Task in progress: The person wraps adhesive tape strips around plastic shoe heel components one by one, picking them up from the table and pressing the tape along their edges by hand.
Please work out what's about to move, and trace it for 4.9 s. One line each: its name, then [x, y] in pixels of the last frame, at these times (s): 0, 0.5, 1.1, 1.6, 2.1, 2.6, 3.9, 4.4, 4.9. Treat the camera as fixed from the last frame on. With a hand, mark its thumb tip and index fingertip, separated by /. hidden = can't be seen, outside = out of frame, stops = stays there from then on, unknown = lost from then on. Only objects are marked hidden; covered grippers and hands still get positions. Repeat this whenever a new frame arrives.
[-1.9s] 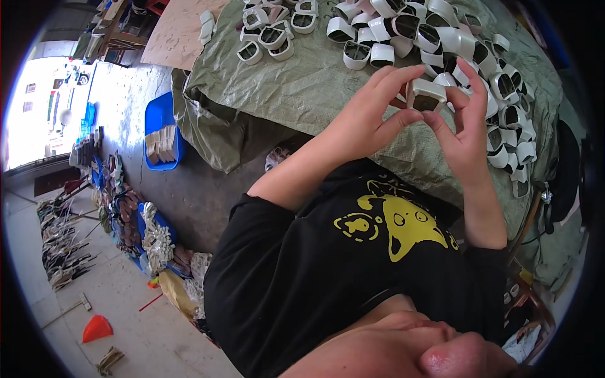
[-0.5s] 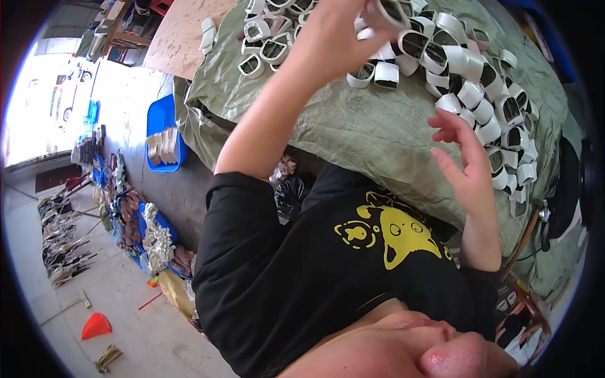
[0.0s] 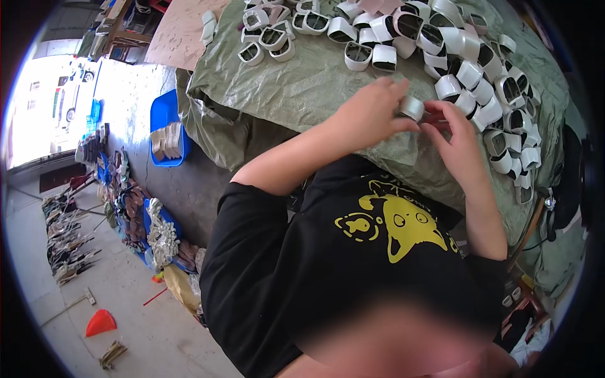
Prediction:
white plastic shoe heel: [411, 108] [413, 108] [420, 105] [425, 113] [429, 107] [435, 114] [442, 141] [443, 134] [434, 116]
left hand: [413, 122]/[406, 90] [404, 115]/[409, 100] [405, 117]/[407, 101] [414, 106]/[423, 95] [420, 107]/[430, 86] [427, 107]/[445, 85] [438, 113]/[452, 133] [437, 104]/[460, 111] [436, 108]/[435, 75]
right hand: [428, 127]/[428, 106] [422, 121]/[424, 103] [421, 112]/[419, 89] [440, 109]/[432, 91] [437, 105]/[436, 85] [453, 116]/[459, 86] [464, 124]/[496, 75] [471, 120]/[481, 71] [443, 118]/[434, 89]

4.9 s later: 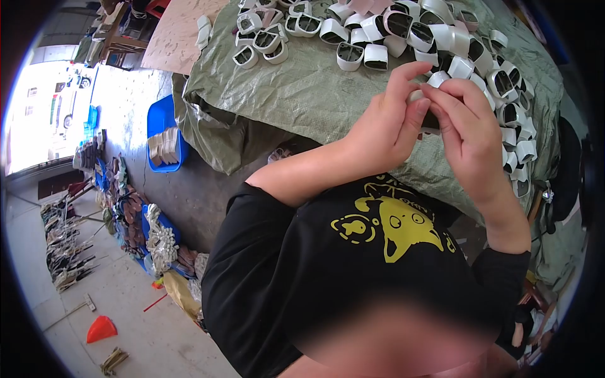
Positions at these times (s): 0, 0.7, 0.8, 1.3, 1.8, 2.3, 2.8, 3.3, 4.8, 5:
white plastic shoe heel: [424, 111] [438, 97] [434, 98] [427, 99] [436, 119] [434, 105] [430, 98] [435, 99] [439, 132] [436, 137]
left hand: [426, 102]/[424, 70] [426, 106]/[426, 83] [424, 106]/[424, 83] [409, 106]/[414, 81] [412, 121]/[432, 113] [409, 112]/[423, 87] [418, 120]/[427, 69] [419, 112]/[429, 73] [415, 166]/[424, 104] [410, 175]/[423, 115]
right hand: [433, 112]/[423, 84] [448, 107]/[444, 76] [449, 109]/[444, 77] [437, 109]/[440, 87] [449, 129]/[451, 114] [442, 121]/[446, 94] [435, 123]/[436, 74] [436, 116]/[437, 87] [433, 174]/[448, 107] [428, 183]/[442, 113]

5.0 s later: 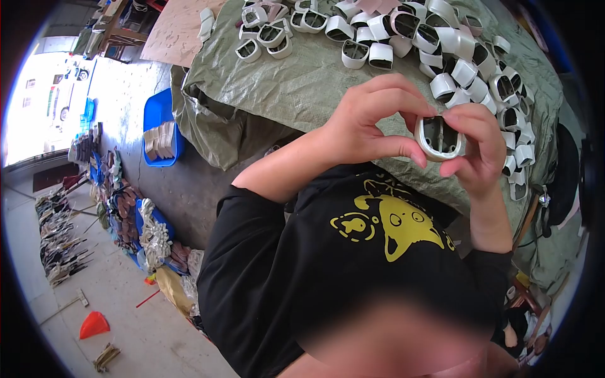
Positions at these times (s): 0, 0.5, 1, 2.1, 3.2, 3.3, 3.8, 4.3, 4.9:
white plastic shoe heel: [441, 136] [438, 131] [409, 100] hidden [329, 42] stops
white plastic shoe heel: [339, 29] [339, 29] [339, 29] [335, 29] [403, 115] [404, 115] [406, 116] [415, 112] [414, 123]
left hand: [415, 172]/[430, 113] [415, 170]/[424, 83] [407, 110]/[403, 90] [338, 37]/[343, 17] [395, 129]/[400, 105] [396, 129]/[400, 106] [394, 126]/[402, 105] [416, 129]/[417, 96] [417, 142]/[414, 110]
right hand: [432, 181]/[448, 113] [432, 176]/[440, 107] [415, 102]/[418, 90] [389, 115]/[389, 75] [415, 130]/[413, 106] [415, 128]/[412, 105] [411, 123]/[409, 104] [431, 121]/[429, 94] [434, 127]/[432, 113]

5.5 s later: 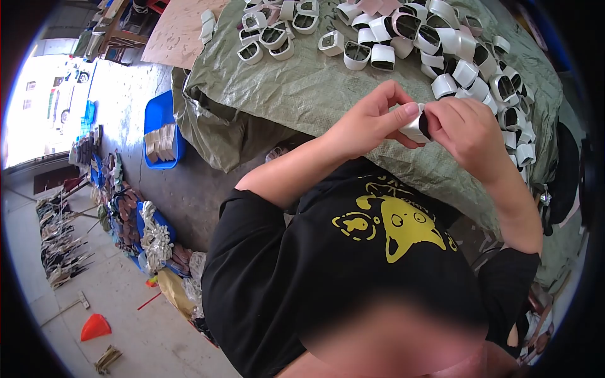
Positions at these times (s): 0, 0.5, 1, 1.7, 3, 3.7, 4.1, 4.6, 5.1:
white plastic shoe heel: [416, 124] [414, 127] [411, 117] [408, 101] [402, 105] [404, 104] [413, 104] [422, 103] [422, 99]
left hand: [415, 107]/[412, 103] [411, 112]/[411, 110] [409, 107]/[411, 102] [403, 101]/[403, 85] [395, 119]/[401, 100] [393, 112]/[399, 97] [404, 105]/[412, 82] [405, 100]/[419, 76] [408, 106]/[423, 78]
right hand: [434, 121]/[429, 105] [436, 129]/[432, 115] [430, 124]/[430, 104] [431, 110]/[430, 78] [409, 116]/[404, 92] [408, 110]/[407, 93] [426, 113]/[421, 95] [430, 114]/[427, 84] [425, 118]/[422, 78]

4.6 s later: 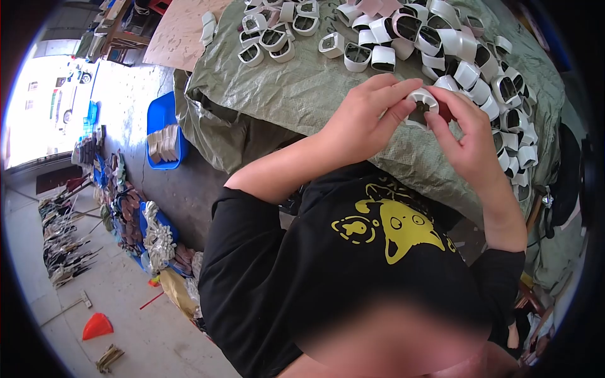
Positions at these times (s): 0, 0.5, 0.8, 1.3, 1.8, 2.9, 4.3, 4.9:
white plastic shoe heel: [422, 106] [422, 101] [424, 105] [435, 109] [425, 90] [428, 122] [416, 125] [408, 98]
left hand: [404, 103]/[419, 78] [407, 109]/[423, 80] [406, 114]/[420, 71] [419, 139]/[434, 76] [414, 106]/[419, 72] [414, 111]/[419, 104] [405, 163]/[408, 108] [405, 115]/[399, 87]
right hand: [430, 117]/[427, 86] [425, 120]/[422, 80] [431, 130]/[428, 74] [441, 131]/[441, 80] [429, 108]/[425, 64] [444, 115]/[434, 101] [419, 151]/[431, 104] [419, 102]/[418, 89]

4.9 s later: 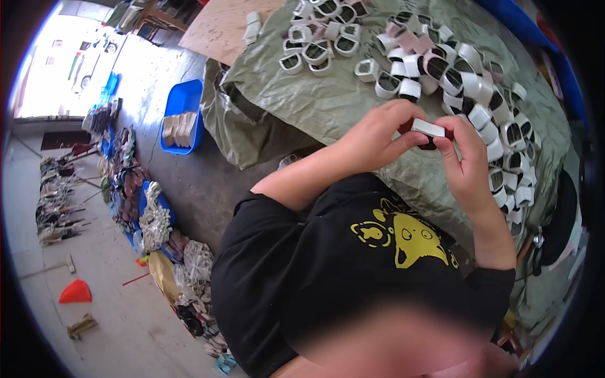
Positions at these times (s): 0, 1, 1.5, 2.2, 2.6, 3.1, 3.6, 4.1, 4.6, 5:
pale pink plastic shoe heel: [434, 64] [433, 64] [442, 115] [425, 134] [425, 132] [426, 124] [430, 130] [443, 132] [434, 135] [431, 137]
left hand: [422, 144]/[421, 120] [323, 20]/[313, 15] [434, 111]/[439, 95] [416, 140]/[420, 127] [418, 137]/[424, 122] [421, 127]/[424, 116] [422, 122]/[430, 113] [438, 119]/[451, 116] [436, 119]/[436, 131] [430, 113]/[433, 126]
right hand: [435, 136]/[436, 125] [434, 77]/[436, 42] [444, 131]/[441, 97] [431, 146]/[432, 127] [432, 142]/[432, 123] [435, 132]/[435, 116] [439, 129]/[436, 118] [457, 131]/[459, 112] [452, 133]/[448, 106] [451, 132]/[453, 88]

